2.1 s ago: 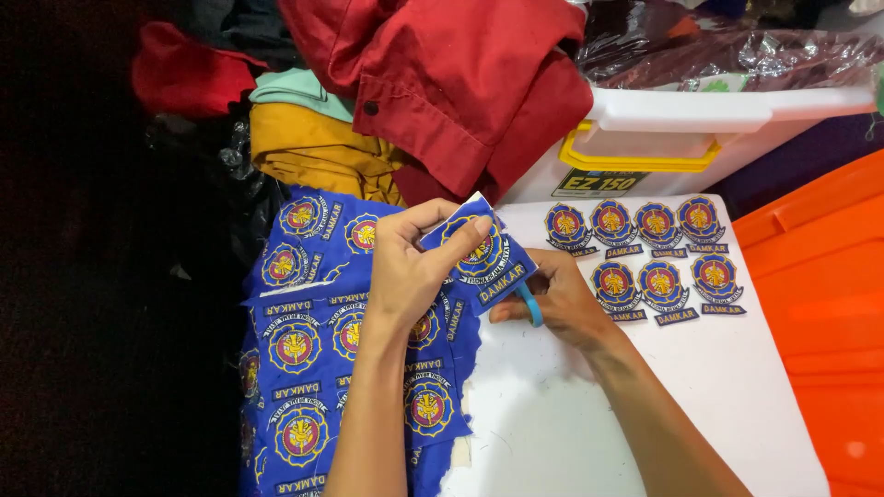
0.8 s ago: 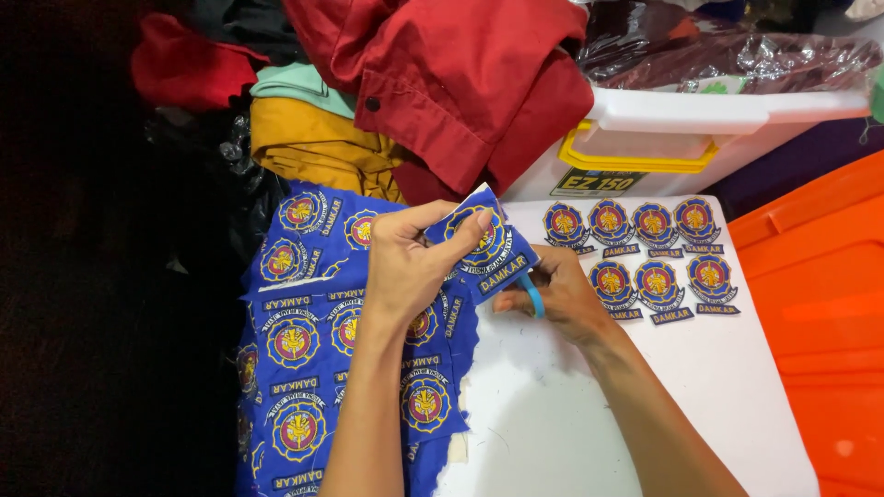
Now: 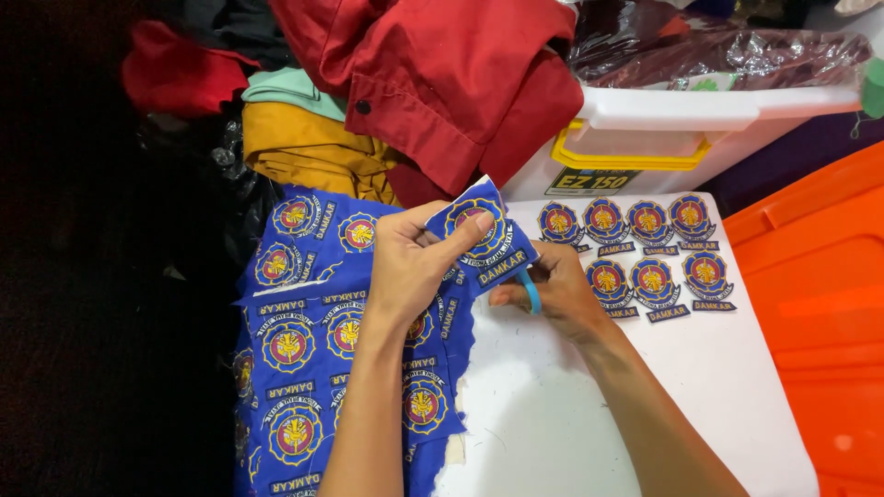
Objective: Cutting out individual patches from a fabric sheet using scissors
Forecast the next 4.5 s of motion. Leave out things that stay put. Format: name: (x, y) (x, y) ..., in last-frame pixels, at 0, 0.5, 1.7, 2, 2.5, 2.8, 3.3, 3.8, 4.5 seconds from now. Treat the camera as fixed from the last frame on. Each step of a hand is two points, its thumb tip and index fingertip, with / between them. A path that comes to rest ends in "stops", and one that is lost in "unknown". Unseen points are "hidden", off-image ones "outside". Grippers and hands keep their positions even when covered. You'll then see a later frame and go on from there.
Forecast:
blue embroidered DAMKAR patch piece: (482, 237) (471, 240) (467, 243) (465, 244) (461, 248) (460, 248) (462, 247) (464, 247) (470, 244)
left hand: (493, 221)/(485, 228) (483, 227)/(475, 232) (482, 226)/(470, 241) (477, 229)/(466, 240) (476, 234)/(462, 243) (477, 232)/(458, 247) (481, 231)/(465, 247) (478, 235)/(463, 248) (482, 230)/(470, 245)
right hand: (474, 291)/(489, 276) (467, 299)/(483, 280) (470, 303)/(501, 289) (483, 305)/(514, 290) (482, 309)/(517, 293) (483, 309)/(516, 295) (478, 311)/(507, 295) (475, 308)/(507, 293) (474, 304)/(502, 291)

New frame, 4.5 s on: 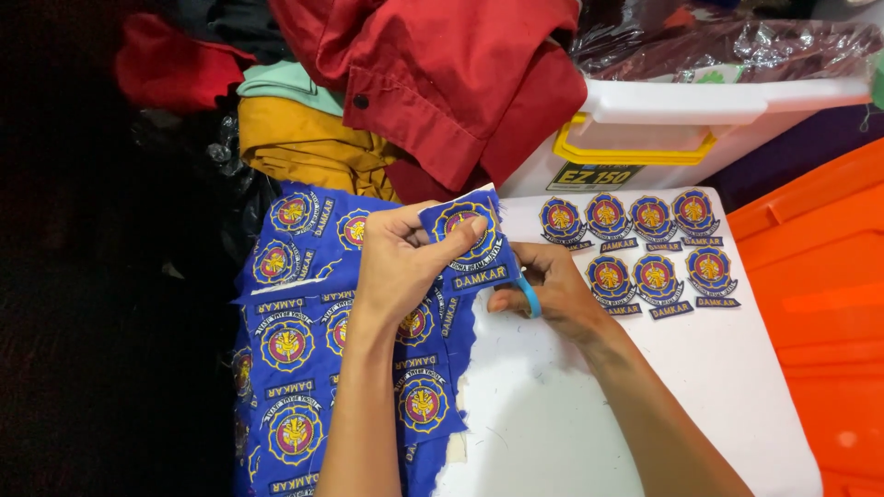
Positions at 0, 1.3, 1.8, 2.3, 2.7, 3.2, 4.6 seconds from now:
blue embroidered DAMKAR patch piece: (470, 240) (479, 239) (482, 240) (486, 238) stops
left hand: (482, 227)/(470, 241) (487, 216)/(484, 219) (494, 209)/(488, 207) stops
right hand: (474, 301)/(503, 288) (484, 299)/(496, 281) (486, 303)/(504, 285) (488, 299)/(505, 282) (485, 289)/(504, 281) (489, 283)/(508, 280) (486, 276)/(502, 275)

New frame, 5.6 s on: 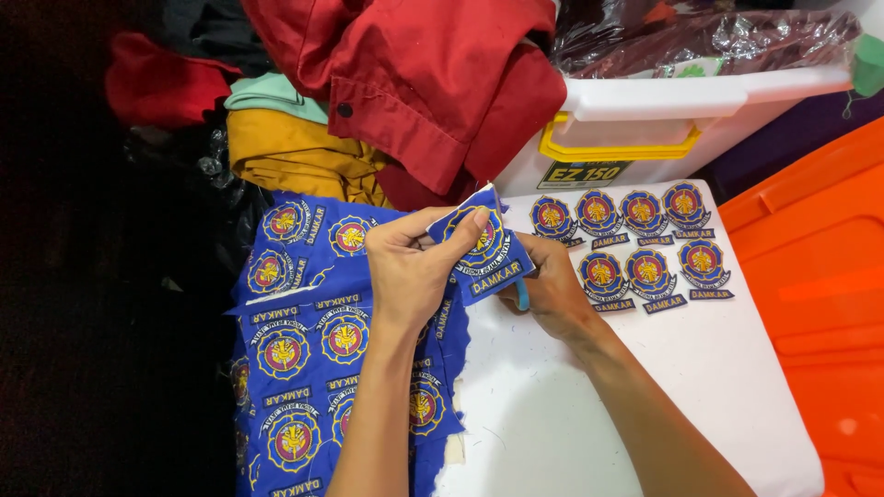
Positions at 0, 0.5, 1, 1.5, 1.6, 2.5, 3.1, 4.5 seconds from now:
blue embroidered DAMKAR patch piece: (481, 243) (475, 241) (461, 233) (440, 231) (429, 229) (424, 215) (445, 223) (435, 222)
blue-handled scissors: (519, 283) (515, 280) (506, 256) (495, 254) stops
left hand: (480, 215)/(477, 213) (478, 215)/(474, 213) (477, 215)/(470, 206) (451, 215)/(443, 215) (444, 214)/(434, 211) (457, 212)/(443, 203) (479, 232)/(464, 209) (466, 232)/(454, 207)
right hand: (478, 280)/(491, 271) (477, 278)/(492, 273) (473, 283)/(497, 280) (474, 294)/(504, 285) (480, 302)/(507, 294) (479, 303)/(503, 301) (470, 302)/(487, 294) (475, 303)/(505, 301)

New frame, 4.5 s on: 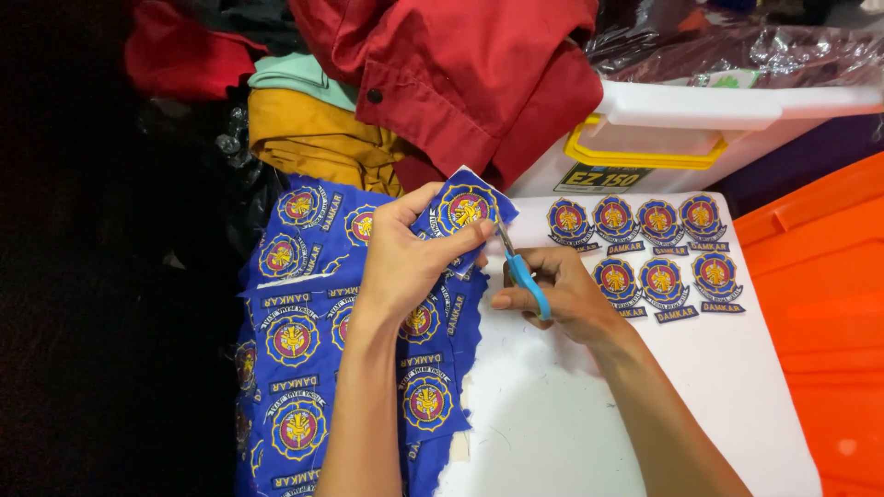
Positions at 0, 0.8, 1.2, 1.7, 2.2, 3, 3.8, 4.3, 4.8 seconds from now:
blue embroidered DAMKAR patch piece: (463, 217) (469, 214) (469, 218) (477, 226) (482, 230) (481, 230) (484, 229) (485, 229) (477, 232)
left hand: (494, 228)/(482, 203) (503, 226)/(490, 199) (499, 208)/(483, 189) (504, 210)/(485, 194) (506, 210)/(489, 198) (503, 213)/(486, 199) (505, 213)/(488, 201) (504, 213)/(487, 197) (499, 218)/(483, 200)
right hand: (492, 301)/(522, 302) (482, 291)/(513, 294) (485, 296)/(515, 297) (490, 291)/(508, 292) (487, 287)/(509, 288) (488, 290)/(510, 291) (488, 288)/(507, 290) (491, 287)/(513, 290) (491, 291)/(516, 292)

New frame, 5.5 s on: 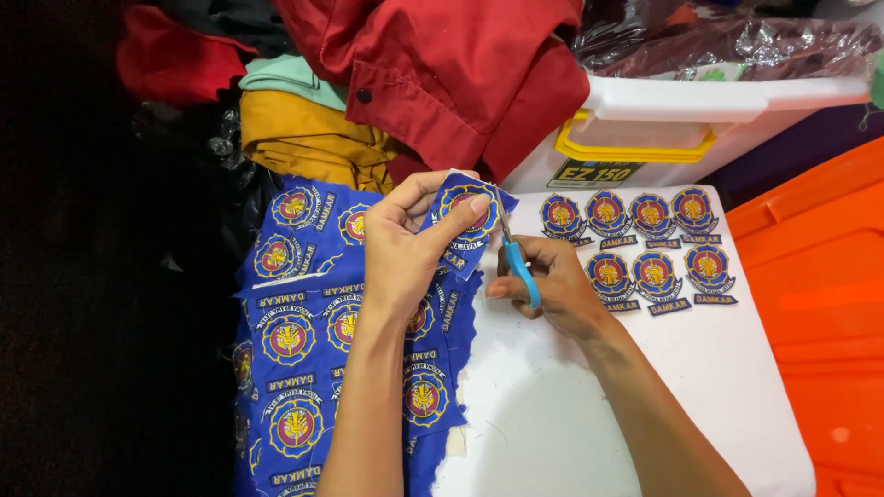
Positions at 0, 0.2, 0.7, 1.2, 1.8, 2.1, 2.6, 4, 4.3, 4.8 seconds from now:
left hand: (488, 204)/(470, 174) (486, 207)/(465, 170) (482, 214)/(460, 175) (481, 223)/(456, 179) (481, 224)/(453, 175) (498, 217)/(479, 195) (488, 212)/(466, 180) (484, 218)/(464, 186) (485, 220)/(465, 187) (501, 230)/(486, 208)
right hand: (486, 286)/(513, 286) (486, 288)/(513, 287) (484, 292)/(510, 287) (482, 300)/(508, 290) (487, 302)/(517, 292) (488, 286)/(518, 281) (486, 292)/(516, 282) (489, 302)/(515, 292) (495, 302)/(511, 293) (500, 301)/(509, 290)

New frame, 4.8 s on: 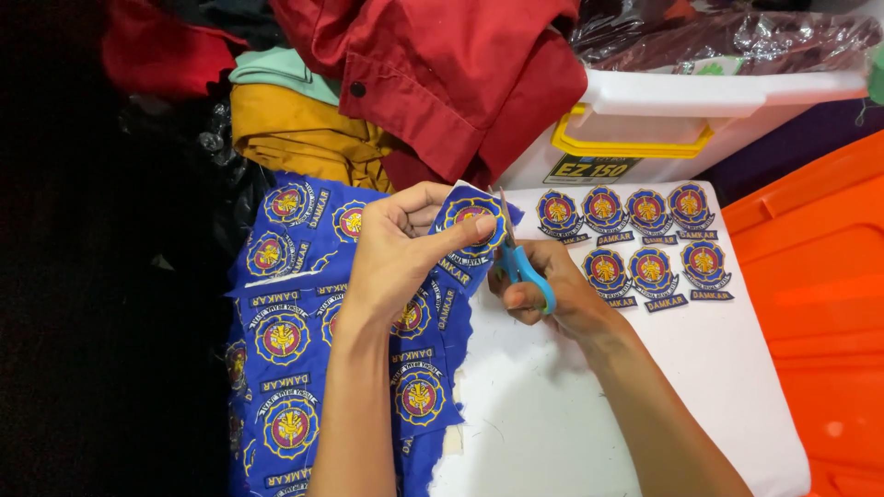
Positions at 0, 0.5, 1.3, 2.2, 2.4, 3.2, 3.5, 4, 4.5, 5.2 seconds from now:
blue embroidered DAMKAR patch piece: (470, 231) (472, 232) (477, 229) (464, 232) (461, 236) (454, 240) (453, 238) (460, 220) (453, 218) (445, 223)
left hand: (499, 225)/(484, 203) (498, 212)/(487, 206) (501, 202)/(492, 191) (491, 210)/(481, 200) (490, 217)/(481, 205) (485, 225)/(476, 214) (486, 225)/(474, 214) (486, 208)/(472, 198) (486, 210)/(469, 193) (481, 213)/(464, 192)
right hand: (498, 297)/(507, 286) (494, 296)/(510, 284) (487, 284)/(503, 279) (480, 294)/(505, 286) (477, 299)/(503, 287) (482, 307)/(511, 292) (485, 302)/(512, 289) (482, 287)/(510, 278) (482, 292)/(504, 280) (484, 296)/(509, 286)

